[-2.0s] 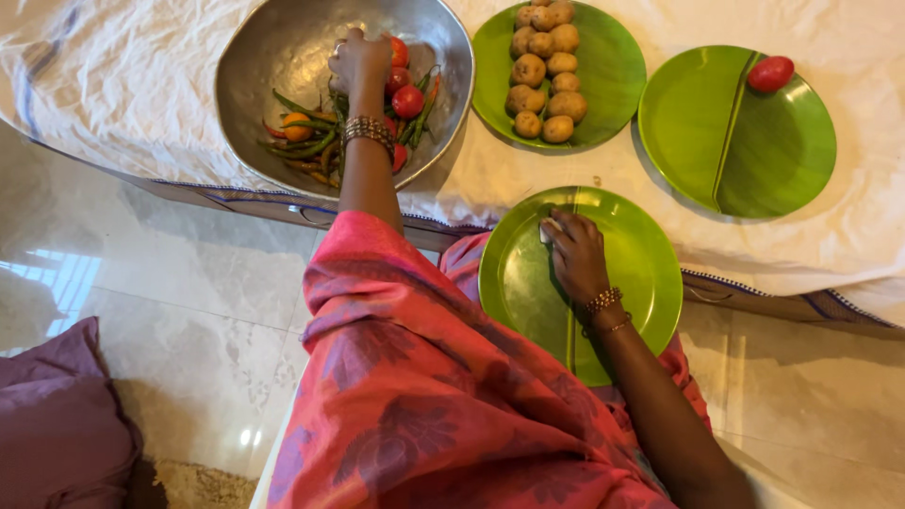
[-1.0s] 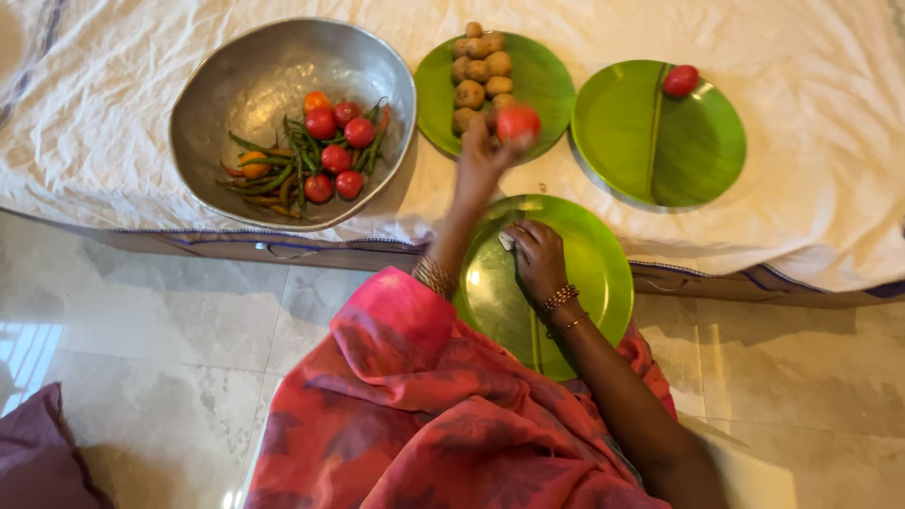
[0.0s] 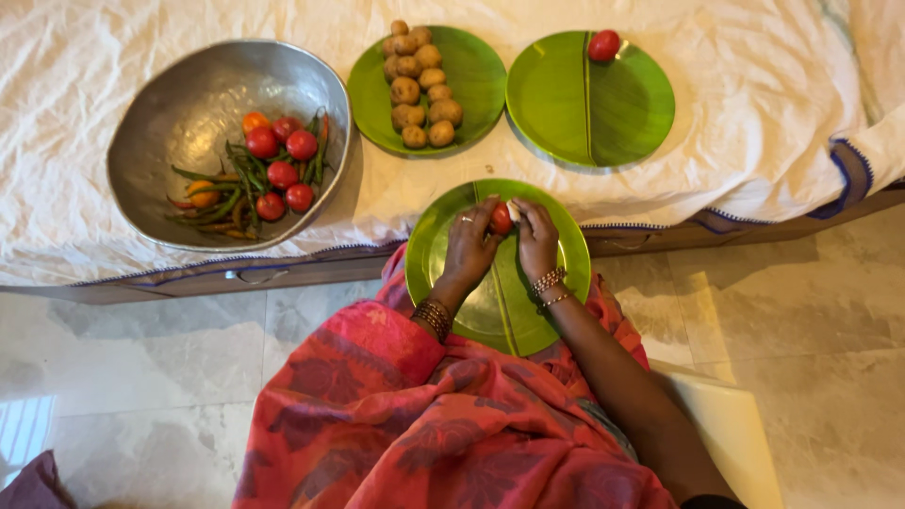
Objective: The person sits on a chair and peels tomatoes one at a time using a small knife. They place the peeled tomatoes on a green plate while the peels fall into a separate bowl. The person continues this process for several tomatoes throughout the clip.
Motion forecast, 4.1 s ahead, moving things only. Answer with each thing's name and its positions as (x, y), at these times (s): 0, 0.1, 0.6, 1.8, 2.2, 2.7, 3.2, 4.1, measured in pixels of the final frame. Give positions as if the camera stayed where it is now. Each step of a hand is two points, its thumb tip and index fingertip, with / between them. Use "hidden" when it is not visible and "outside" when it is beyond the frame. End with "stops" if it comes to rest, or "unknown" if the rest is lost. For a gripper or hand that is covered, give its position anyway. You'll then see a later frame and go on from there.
small white cloth: (513, 211) (513, 208) (516, 211) (514, 210) (493, 215) (501, 200) (515, 206) (493, 207)
right hand: (523, 217)/(516, 198) (522, 219)/(513, 202) (525, 218)/(516, 200) (525, 223)/(514, 198) (509, 230)/(490, 213) (501, 226)/(499, 201) (522, 218)/(512, 192) (502, 233)/(488, 216)

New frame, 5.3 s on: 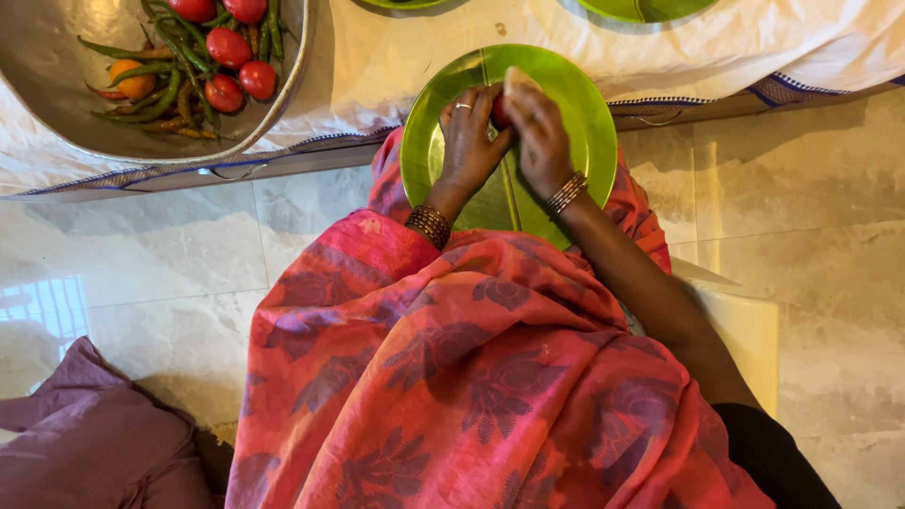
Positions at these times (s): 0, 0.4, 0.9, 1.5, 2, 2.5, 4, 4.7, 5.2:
red tomato: (501, 110) (508, 106) (503, 114) (505, 114) (507, 115) (509, 116) (512, 116) (516, 126) (510, 128)
small white cloth: (516, 81) (519, 78) (509, 80) (504, 91) (512, 90) (511, 89) (534, 107) (546, 110) (521, 106)
left hand: (512, 130)/(499, 85) (513, 130)/(501, 81) (511, 135)/(500, 88) (507, 130)/(495, 84) (519, 135)/(497, 89) (519, 138)/(502, 90) (520, 143)/(509, 90) (519, 152)/(511, 100) (513, 150)/(504, 102)
right hand: (524, 122)/(506, 98) (535, 122)/(521, 81) (526, 125)/(509, 92) (519, 134)/(502, 106) (532, 127)/(518, 94) (539, 125)/(528, 89) (554, 104)/(541, 106) (532, 114)/(541, 102) (528, 128)/(522, 101)

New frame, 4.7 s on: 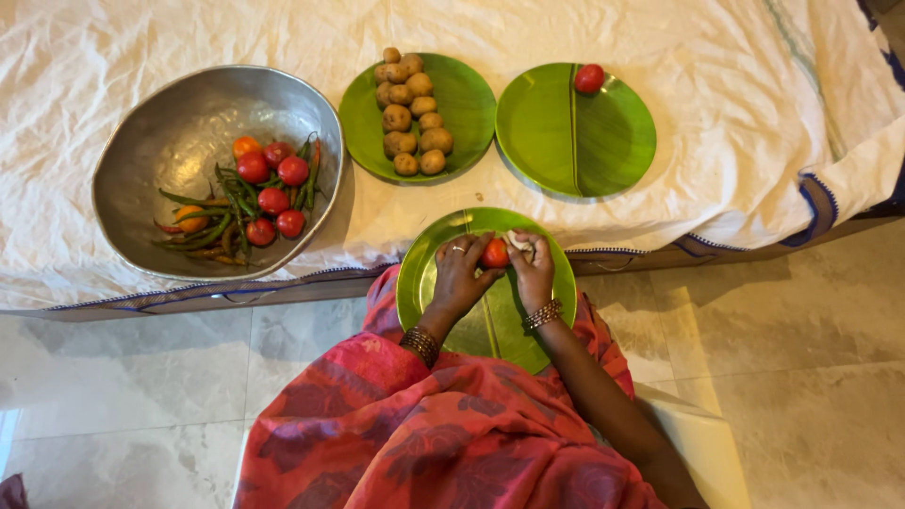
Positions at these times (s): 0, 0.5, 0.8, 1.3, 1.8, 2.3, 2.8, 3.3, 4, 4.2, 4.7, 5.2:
small white cloth: (519, 242) (498, 239) (508, 242) (495, 237) (479, 248) (501, 236) (504, 240) (469, 256) (466, 261) (493, 251) (467, 261) (508, 251)
left hand: (498, 273)/(490, 233) (493, 272)/(484, 235) (500, 269)/(487, 233) (497, 275)/(489, 239) (490, 271)/(485, 244) (501, 280)/(489, 243) (501, 283)/(489, 244) (490, 273)/(486, 253) (492, 273)/(493, 244) (500, 276)/(488, 245) (494, 268)/(491, 235) (503, 283)/(494, 243)
right hand: (507, 244)/(514, 236) (505, 255)/(499, 235) (515, 253)/(513, 234) (503, 255)/(499, 242) (494, 275)/(479, 261) (517, 262)/(507, 237) (519, 262)/(507, 238) (496, 270)/(479, 256) (491, 277)/(475, 266) (513, 266)/(500, 248) (491, 284)/(474, 270) (524, 264)/(513, 240)

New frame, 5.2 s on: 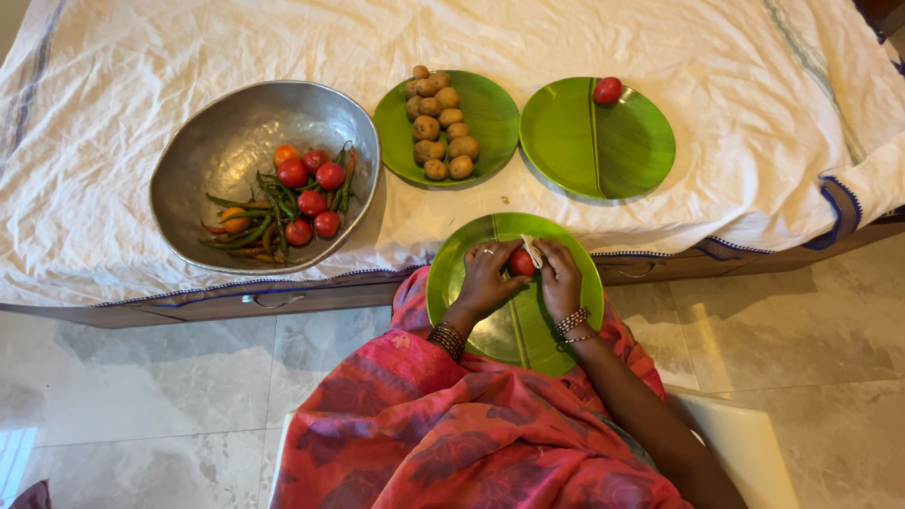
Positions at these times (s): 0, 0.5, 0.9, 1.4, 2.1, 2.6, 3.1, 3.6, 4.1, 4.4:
red tomato: (520, 262) (520, 257) (519, 254) hidden hidden (516, 245) (515, 242) (519, 240) (510, 246) (517, 241)
small white cloth: (532, 252) (514, 254) (546, 243) (515, 241) (503, 260) (532, 242) (533, 245) (503, 266) (523, 252) (504, 266)
left hand: (528, 282)/(518, 244) (522, 276)/(513, 243) (525, 273)/(515, 238) (511, 270)/(511, 238) (516, 263)/(514, 233) (516, 262)/(510, 230) (512, 254)/(508, 224) (513, 260)/(508, 227) (521, 267)/(508, 228) (512, 262)/(507, 229)
right hand: (547, 265)/(537, 241) (538, 265)/(521, 248) (560, 258)/(552, 235) (513, 274)/(508, 251) (517, 275)/(509, 251) (533, 256)/(532, 231) (541, 256)/(534, 234) (517, 264)/(501, 248) (536, 258)/(522, 235) (517, 264)/(501, 249)

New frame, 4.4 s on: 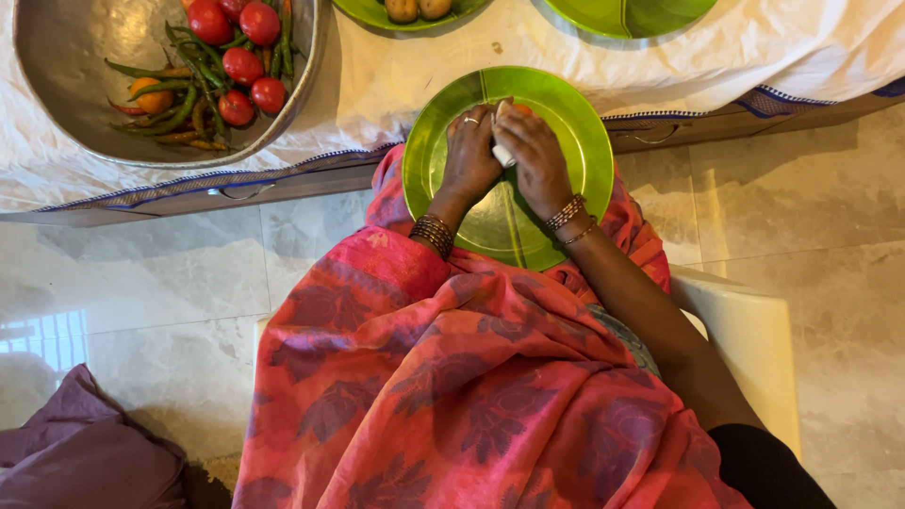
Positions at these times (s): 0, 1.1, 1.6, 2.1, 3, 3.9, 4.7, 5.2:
small white cloth: (502, 148) (548, 117) (536, 111) (494, 116) (516, 113) (532, 118) (521, 98) (523, 106)
left hand: (512, 142)/(507, 99) (528, 151)/(520, 102) (518, 149)/(520, 107) (509, 147)/(506, 115) (516, 148)/(506, 113) (520, 143)/(494, 105) (517, 147)/(501, 99) (495, 72)/(485, 50)
right hand: (518, 146)/(498, 127) (550, 135)/(552, 97) (530, 120)/(532, 97) (504, 145)/(496, 123) (515, 130)/(512, 110) (529, 128)/(528, 108) (518, 115)/(520, 91) (518, 115)/(520, 93)

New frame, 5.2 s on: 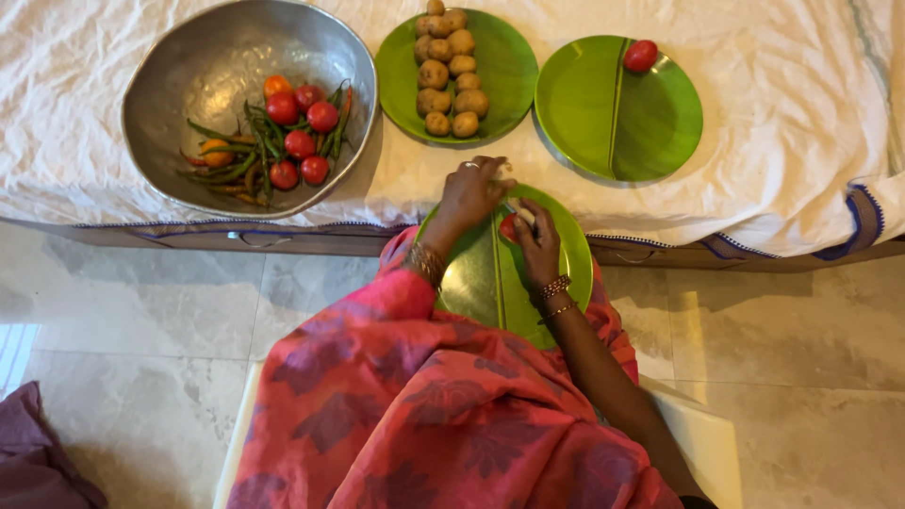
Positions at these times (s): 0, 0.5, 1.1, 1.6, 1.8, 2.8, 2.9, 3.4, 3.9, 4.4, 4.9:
small white cloth: (523, 213) (522, 214) (521, 215) (522, 210) (525, 217) (499, 227) (511, 232) (530, 225) (526, 225) (507, 224) (529, 229)
left hand: (504, 183)/(498, 164) (410, 225)/(405, 212) (396, 244)/(388, 236) (501, 251)/(488, 221) (521, 255)/(501, 219) (508, 248)/(508, 224) (507, 249)/(507, 224) (519, 260)/(515, 226) (515, 259)/(513, 222) (508, 250)/(500, 211) (518, 255)/(507, 212)
right hand: (518, 220)/(522, 203) (517, 220)/(523, 202) (517, 222)/(523, 203) (519, 219)/(523, 202) (522, 222)/(525, 206) (502, 252)/(498, 234) (502, 249)/(499, 231) (528, 231)/(528, 216) (525, 234)/(524, 219) (508, 249)/(506, 233) (526, 235)/(526, 219)

